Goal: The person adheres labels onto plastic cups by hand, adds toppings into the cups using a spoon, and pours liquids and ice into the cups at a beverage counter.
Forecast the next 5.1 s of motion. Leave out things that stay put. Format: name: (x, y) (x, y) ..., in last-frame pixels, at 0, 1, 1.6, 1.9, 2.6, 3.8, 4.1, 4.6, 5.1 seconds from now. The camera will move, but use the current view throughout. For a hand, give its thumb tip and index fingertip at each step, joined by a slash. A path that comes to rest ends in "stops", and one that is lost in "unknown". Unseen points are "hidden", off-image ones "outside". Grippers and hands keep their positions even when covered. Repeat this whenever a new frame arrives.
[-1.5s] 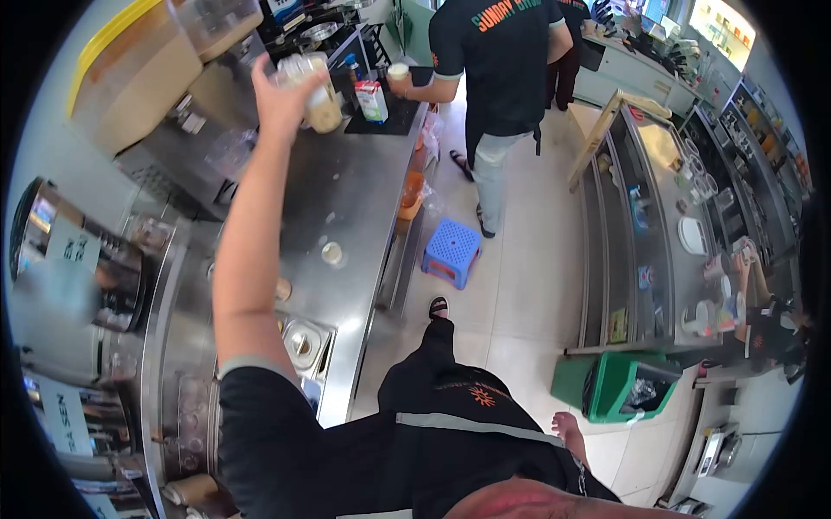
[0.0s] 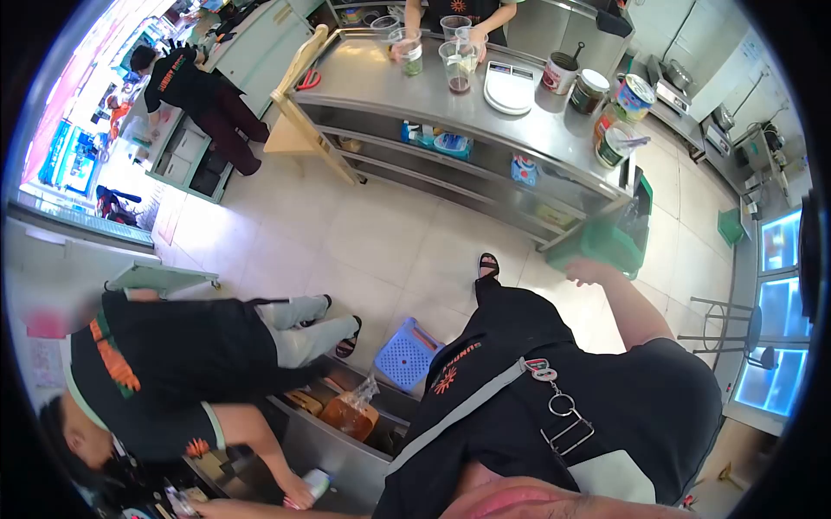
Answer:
clear cup with dark red toppings: (457, 67) (448, 71) (426, 32) (423, 29) (366, 21) (319, 37) (321, 44) stops
clear cup with yellow and black toppings: (388, 36) (388, 36) (388, 36) (388, 36) (388, 36) (373, 24) (351, 34) stops
clear cup with pale yellow toppings: (456, 34) (456, 34) (456, 34) (456, 34) (456, 34) (456, 34) (456, 34) (442, 43) (414, 35)
left hand: (182, 492)/(177, 508) (399, 87)/(400, 77) (418, 31)/(422, 16) (418, 30)/(419, 14) (371, 29)/(364, 13) (300, 36)/(333, 28) (313, 39)/(349, 33) (317, 41)/(354, 40) (323, 39)/(360, 41)
right hand: (568, 277)/(565, 267) (435, 79)/(453, 72) (448, 37)/(415, 34) (447, 33)/(414, 27) (411, 49)/(407, 58) (369, 32)/(374, 31) (360, 40)/(373, 37) (454, 33)/(457, 37) (432, 14)/(432, 20)

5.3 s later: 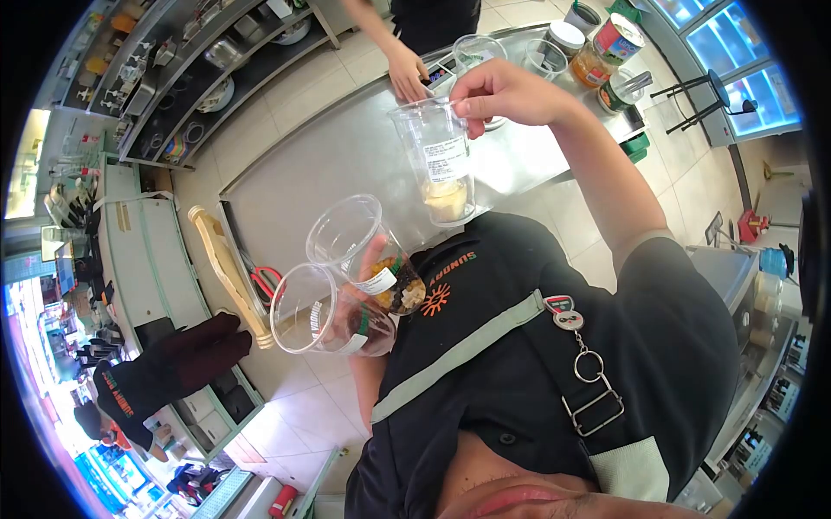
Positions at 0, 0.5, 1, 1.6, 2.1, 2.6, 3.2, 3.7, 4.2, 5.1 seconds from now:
clear cup with dark red toppings: (334, 317) (346, 306) (389, 255) (387, 254) (400, 255) (455, 169) (768, 214) (770, 308) (710, 389) (688, 414)
clear cup with yellow and black toppings: (370, 257) (388, 246) (442, 201) (445, 198) (455, 197) (516, 142) (761, 221) (767, 333) (710, 410) (728, 421)
clear cup with pale yellow toppings: (439, 162) (427, 121) (427, 106) (427, 106) (427, 106) (427, 106) (427, 106) hidden hidden hidden
clear cup with green balls: (543, 62) (543, 62) (552, 68) (733, 131) (735, 129) (569, 68) (753, 174) hidden hidden hidden
left hand: (330, 309)/(376, 248) (345, 289)/(395, 234) (377, 261)/(432, 213) (388, 288)/(422, 242) (406, 274)/(441, 228) (412, 221)/(473, 169) (753, 195)/(752, 210) (768, 298)/(759, 316) (704, 384)/(704, 388) (721, 413)/(721, 415)
right hand: (459, 111)/(457, 118) (448, 131)/(447, 130) (548, 78)/(553, 72) (725, 106)/(696, 93) (719, 103)/(693, 91) (566, 87)/(568, 80) (754, 237)/(754, 218) (760, 330)/(758, 336) (705, 394)/(694, 420) (689, 487)/(681, 498)

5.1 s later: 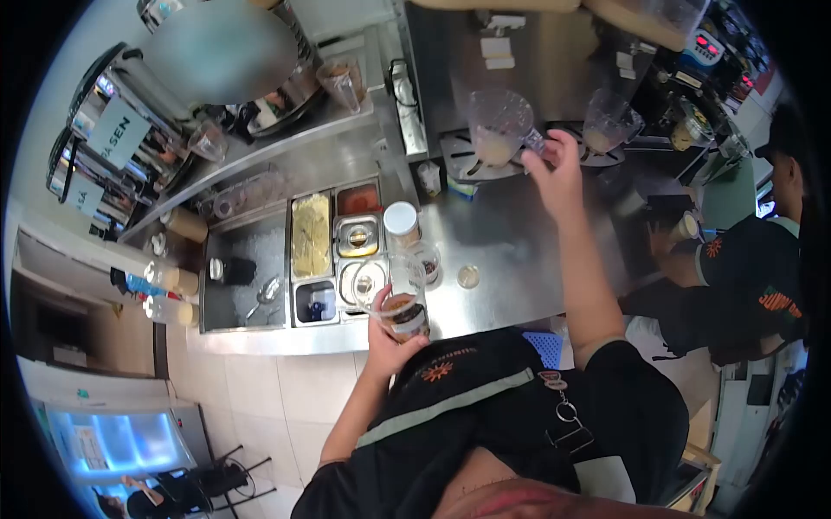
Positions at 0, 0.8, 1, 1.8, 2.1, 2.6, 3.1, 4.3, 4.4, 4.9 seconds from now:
clear cup with yellow and black toppings: (396, 298) (362, 251) (347, 209) (345, 208) (342, 215) (355, 207) (438, 186) (476, 244) (457, 284) (423, 305)
large clear measuring jug: (499, 130) (500, 79) (500, 80) (498, 80) (500, 80) (500, 81) (506, 98) (507, 132) stops
left hand: (427, 340)/(389, 287) (381, 283)/(352, 235) (372, 246)/(337, 203) (368, 241)/(346, 211) (351, 241)/(344, 212) (368, 235)/(360, 206) (443, 230)/(421, 178) (480, 287)/(458, 240) (464, 310)/(447, 267) (428, 321)/(408, 291)
right hand: (527, 154)/(547, 136) (530, 81)/(553, 84) (534, 79)/(554, 84) (528, 81)/(547, 81) (527, 82)/(556, 87) (526, 82)/(555, 87) (538, 101)/(565, 107) (520, 153)/(540, 151) (524, 158)/(547, 141) (342, 133)/(348, 100)

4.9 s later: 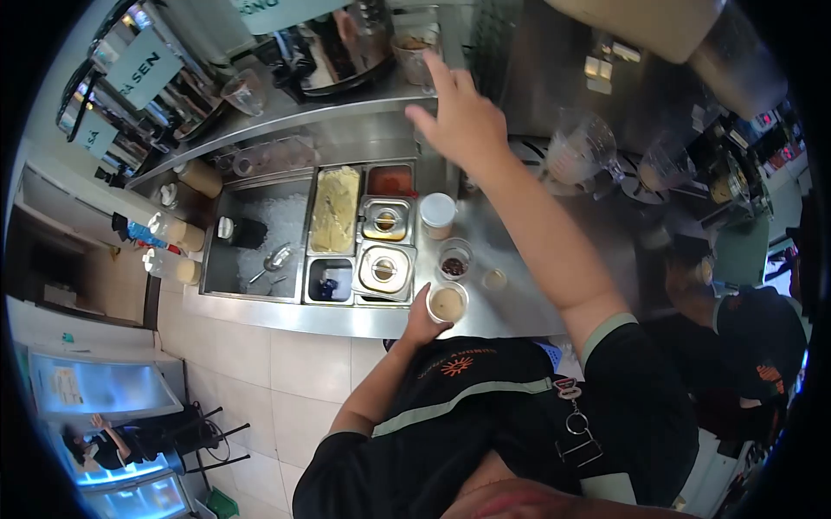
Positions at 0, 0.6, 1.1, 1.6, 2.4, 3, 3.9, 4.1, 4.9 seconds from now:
small tea-stained measuring cup: (415, 57) (321, 128) (322, 114) (316, 117) (443, 239) (434, 172) (418, 65) hidden hidden
small round plastic container: (495, 279) (495, 279) (495, 279) (495, 279) (495, 279) (495, 278) (495, 276) (498, 277) outside
left hand: (451, 322)/(435, 288) (277, 60)/(276, 32) (282, 68)/(286, 44) (283, 67)/(283, 40) (394, 327)/(394, 315) (429, 347)/(427, 335) (501, 301)/(498, 277) (501, 301)/(503, 286) outside
right hand: (420, 114)/(433, 79) (331, 127)/(334, 106) (323, 117)/(329, 90) (319, 121)/(324, 94) (462, 252)/(452, 219) (450, 306)/(453, 301) (409, 69)/(423, 55) (404, 64)/(420, 38) (413, 424)/(419, 417)

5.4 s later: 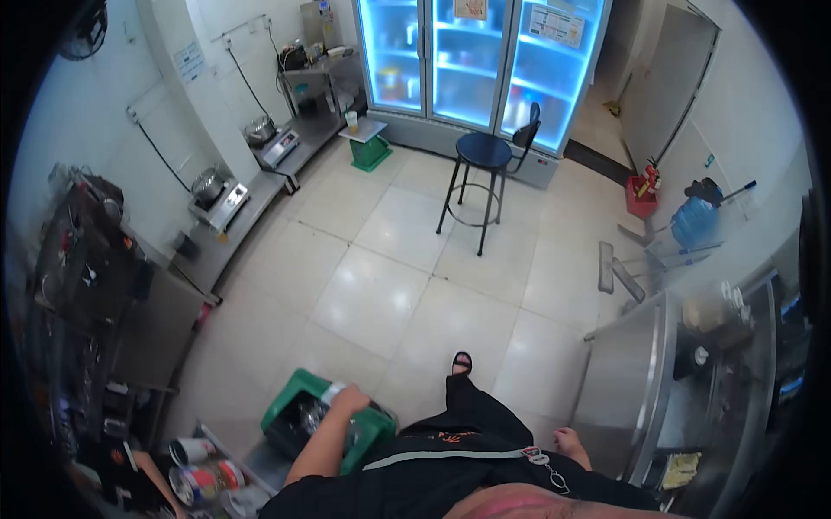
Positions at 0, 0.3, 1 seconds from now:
left hand: (365, 397)/(356, 393) (368, 366)/(360, 369) (335, 143)/(331, 147)
right hand: (551, 433)/(550, 433) (533, 335)/(534, 340) (455, 212)/(457, 220)

